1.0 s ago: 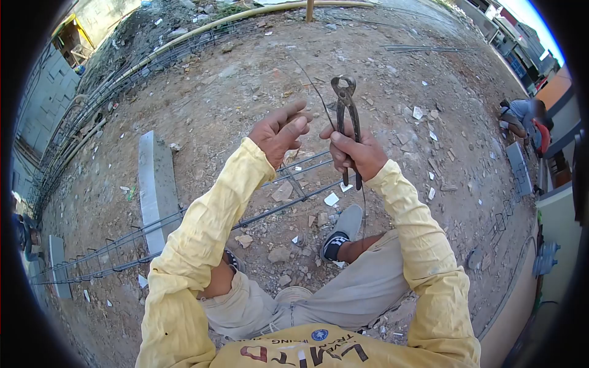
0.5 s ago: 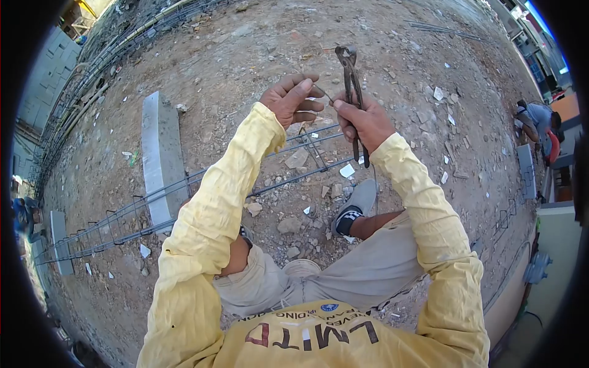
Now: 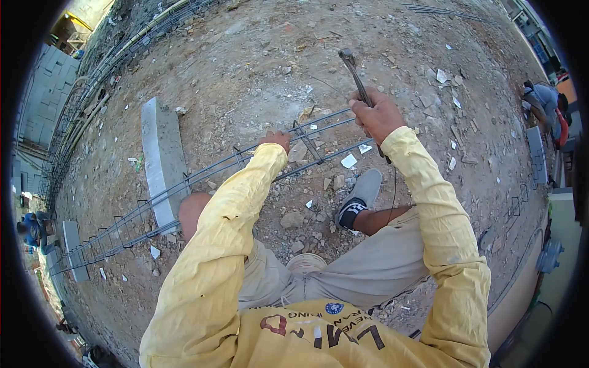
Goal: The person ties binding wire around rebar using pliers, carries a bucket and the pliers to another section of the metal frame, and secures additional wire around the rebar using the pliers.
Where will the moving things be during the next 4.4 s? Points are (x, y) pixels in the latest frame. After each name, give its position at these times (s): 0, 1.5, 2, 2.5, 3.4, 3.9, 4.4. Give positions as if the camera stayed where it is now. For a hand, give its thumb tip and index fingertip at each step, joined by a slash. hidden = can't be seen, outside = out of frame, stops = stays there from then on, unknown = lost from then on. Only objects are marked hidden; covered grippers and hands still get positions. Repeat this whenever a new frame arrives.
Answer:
dark metal pliers: (364, 99) (307, 118) (304, 113) stops
thin binding wire: (357, 109) (300, 125) (293, 119) stops
left hand: (285, 148)/(285, 140) (290, 118)/(294, 124) (284, 108)/(292, 110) (296, 128)/(291, 128) (287, 131)/(280, 130) (287, 129)/(285, 128) (291, 127)/(291, 118)
right hand: (352, 105)/(353, 105) (304, 126)/(308, 126) (302, 122)/(306, 126) (302, 122)/(302, 128) (306, 125)/(309, 128) stops

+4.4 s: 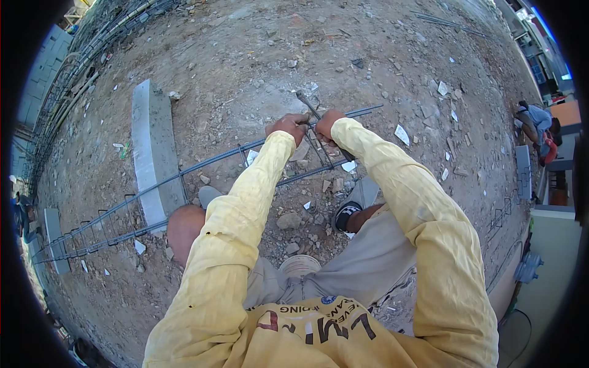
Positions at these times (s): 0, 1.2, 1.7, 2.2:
dark metal pliers: (318, 115) (328, 113) (349, 111) (408, 114)
left hand: (304, 129)/(304, 119) (312, 124)/(307, 121) (308, 132)/(304, 120) (282, 116)/(277, 99)
right hand: (318, 130)/(321, 135) (330, 123)/(335, 119) (343, 116)/(348, 117) (402, 120)/(399, 124)

